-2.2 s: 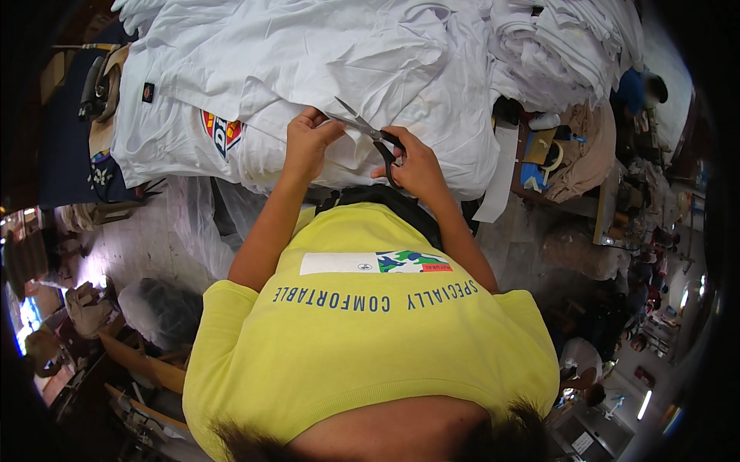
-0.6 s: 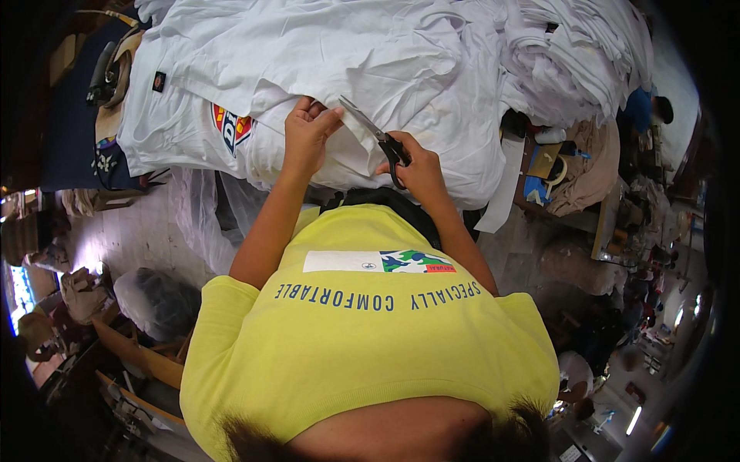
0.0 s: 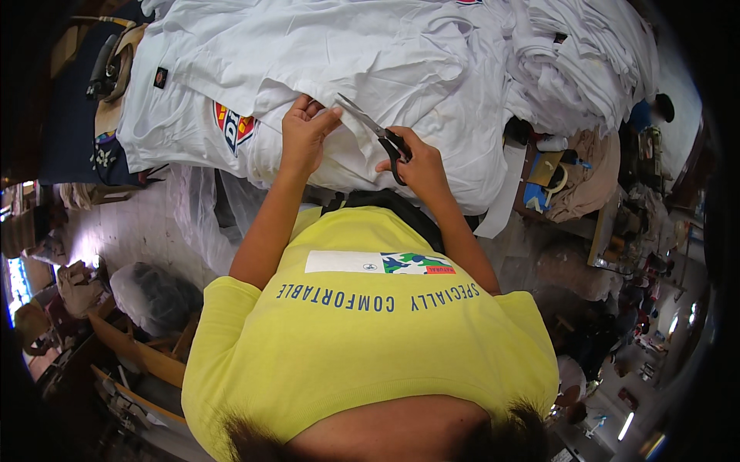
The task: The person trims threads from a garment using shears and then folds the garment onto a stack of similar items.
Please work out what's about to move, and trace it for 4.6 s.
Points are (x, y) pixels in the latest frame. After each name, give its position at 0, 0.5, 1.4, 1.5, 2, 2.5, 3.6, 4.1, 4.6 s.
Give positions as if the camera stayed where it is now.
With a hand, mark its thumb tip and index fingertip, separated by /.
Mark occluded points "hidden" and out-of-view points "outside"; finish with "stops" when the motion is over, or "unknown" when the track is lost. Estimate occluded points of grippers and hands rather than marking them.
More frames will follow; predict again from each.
black-handled shears: (380, 133) (377, 129) (374, 117) (374, 121) (377, 154) (372, 145) (360, 140) (358, 139) (365, 143)
white logo T-shirt: (345, 60) (343, 59) (339, 61) (338, 62) (336, 73) (335, 74) (329, 72) (326, 72) (320, 76)
left hand: (338, 110)/(328, 89) (334, 105)/(327, 87) (345, 116)/(339, 104) (343, 114)/(338, 106) (334, 134)/(330, 124) (331, 136)/(328, 124) (322, 133)/(318, 118) (326, 136)/(323, 122) (331, 139)/(326, 127)
right hand: (379, 166)/(392, 133) (375, 162)/(386, 127) (357, 147)/(379, 115) (363, 145)/(378, 120) (375, 185)/(390, 151) (372, 176)/(382, 141) (366, 173)/(373, 138) (363, 173)/(371, 138) (353, 174)/(374, 139)

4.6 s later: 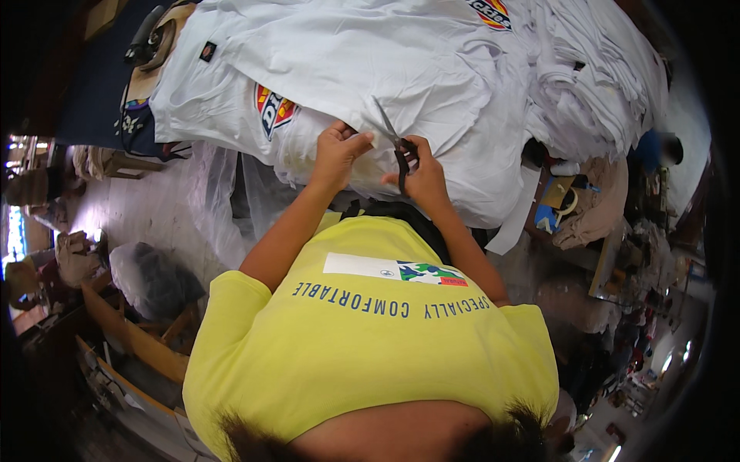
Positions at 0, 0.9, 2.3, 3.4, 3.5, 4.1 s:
black-handled shears: (398, 143) (545, 188) (470, 141) (435, 189) (433, 193) (433, 185)
white logo T-shirt: (364, 75) (398, 115) (378, 105) (392, 79) (393, 76) (401, 78)
left hand: (367, 134)/(363, 123) (293, 89)/(275, 93) (268, 123)/(272, 114) (410, 153)/(406, 149) (410, 155)/(405, 149) (415, 165)/(414, 128)
right hand: (382, 171)/(406, 141) (535, 183)/(546, 179) (474, 157)/(481, 138) (422, 210)/(442, 187) (420, 218)/(440, 195) (419, 214)/(443, 187)

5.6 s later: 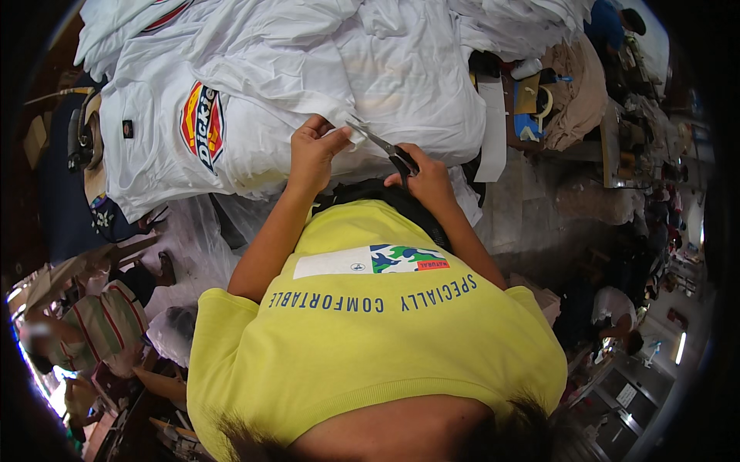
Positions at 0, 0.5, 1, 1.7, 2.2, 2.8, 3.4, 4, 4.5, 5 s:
black-handled shears: (388, 148) (384, 145) (377, 135) (372, 127) (368, 123) (364, 118) (372, 125) (362, 106) (399, 153) (353, 113)
left hand: (347, 128)/(343, 119) (350, 128)/(342, 109) (350, 127)/(329, 94) (342, 120)/(316, 90) (337, 117)/(308, 86) (341, 117)/(310, 86) (322, 102)/(308, 85) (323, 104)/(301, 82) (313, 108)/(305, 94) (310, 104)/(307, 93)
right hand: (384, 182)/(399, 147) (381, 178)/(395, 146) (374, 172)/(389, 136) (373, 164)/(387, 131) (367, 163)/(382, 123) (364, 159)/(379, 119) (370, 154)/(383, 129) (350, 135)/(369, 109) (400, 174)/(406, 149) (353, 147)/(366, 110)

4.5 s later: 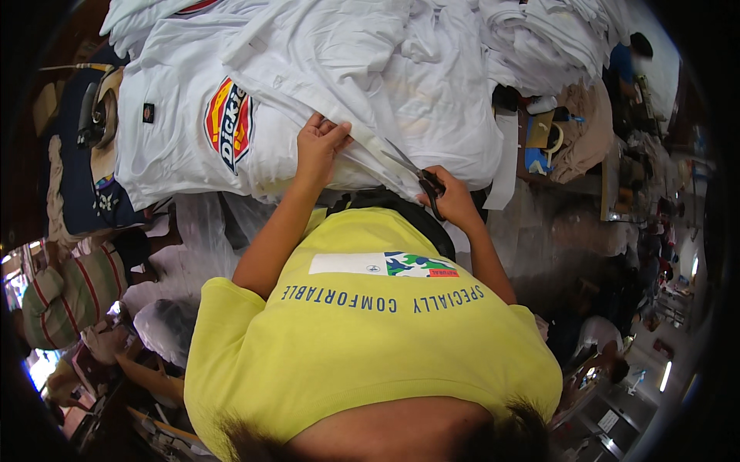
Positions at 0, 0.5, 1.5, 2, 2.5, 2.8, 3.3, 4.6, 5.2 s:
black-handled shears: (420, 176) (383, 132) (379, 130) (368, 123) (372, 127) (361, 116) (360, 112) (341, 105) (335, 99)
white logo T-shirt: (330, 72) (329, 62) (322, 61) (320, 59) (320, 55) (317, 54) (317, 48) (308, 44) (306, 39)
left hand: (347, 122)/(338, 107) (345, 118)/(342, 106) (345, 117)/(338, 99) (335, 115)/(322, 92) (326, 107)/(315, 86) (329, 110)/(316, 86) (322, 103)/(309, 80) (305, 97)/(293, 73) (298, 93)/(287, 70)
right hand: (418, 196)/(426, 172) (380, 165)/(396, 131) (374, 163)/(392, 134) (363, 162)/(383, 126) (367, 161)/(386, 133) (356, 153)/(378, 121) (353, 150)/(375, 115) (336, 140)/(359, 107) (328, 137)/(352, 102)

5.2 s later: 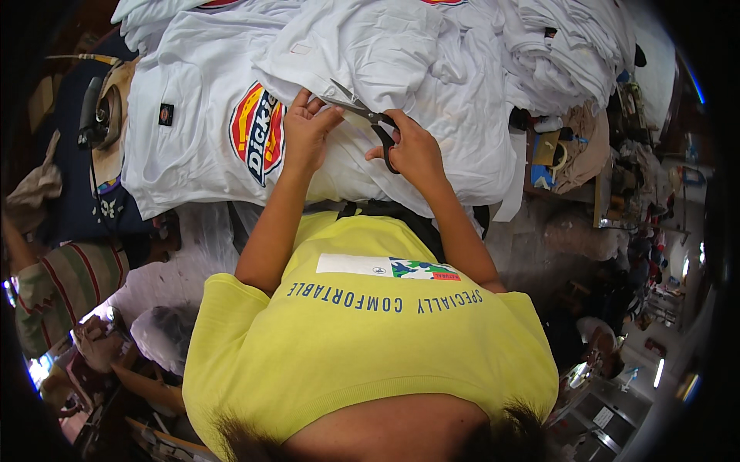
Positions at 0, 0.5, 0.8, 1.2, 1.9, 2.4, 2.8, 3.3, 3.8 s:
black-handled shears: (373, 117) (374, 122) (379, 137) (364, 124) (375, 127) (361, 116) (366, 124) (357, 109) (360, 110)
left hand: (340, 108)/(326, 82) (311, 88)/(321, 87) (315, 89)/(319, 85) (321, 100)/(322, 88) (330, 107)/(331, 90) (336, 111)/(337, 95) (326, 102)/(327, 88) (331, 101)/(324, 74) (325, 91)/(319, 73)
right hand: (367, 155)/(389, 121) (373, 154)/(392, 124) (377, 167)/(395, 128) (362, 157)/(383, 122) (375, 156)/(396, 124) (362, 150)/(385, 117) (379, 148)/(385, 130) (357, 148)/(381, 113) (359, 146)/(382, 116)

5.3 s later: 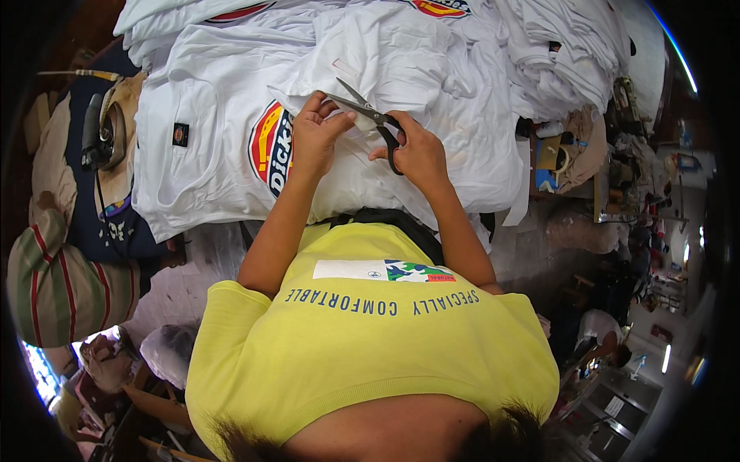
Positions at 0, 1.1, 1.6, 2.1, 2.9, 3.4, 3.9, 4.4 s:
black-handled shears: (378, 118) (538, 178) (528, 159) (542, 183) stops
white logo T-shirt: (372, 65) (424, 104) (449, 161) (476, 171) (471, 173) (456, 186) (453, 227) (507, 271)
left hand: (354, 116)/(342, 93) (454, 142)/(457, 130) (403, 202)/(419, 180) (490, 244)/(487, 236) (449, 177)/(444, 153) (398, 175)/(385, 149) (398, 218)/(388, 193) (287, 320)/(256, 264)
right hand: (370, 155)/(392, 120) (532, 188)/(544, 179) (521, 171)/(524, 167) (477, 236)/(469, 216) (533, 179)/(519, 162) (560, 163)/(546, 143) (550, 176)/(536, 162) (599, 240)/(586, 225)

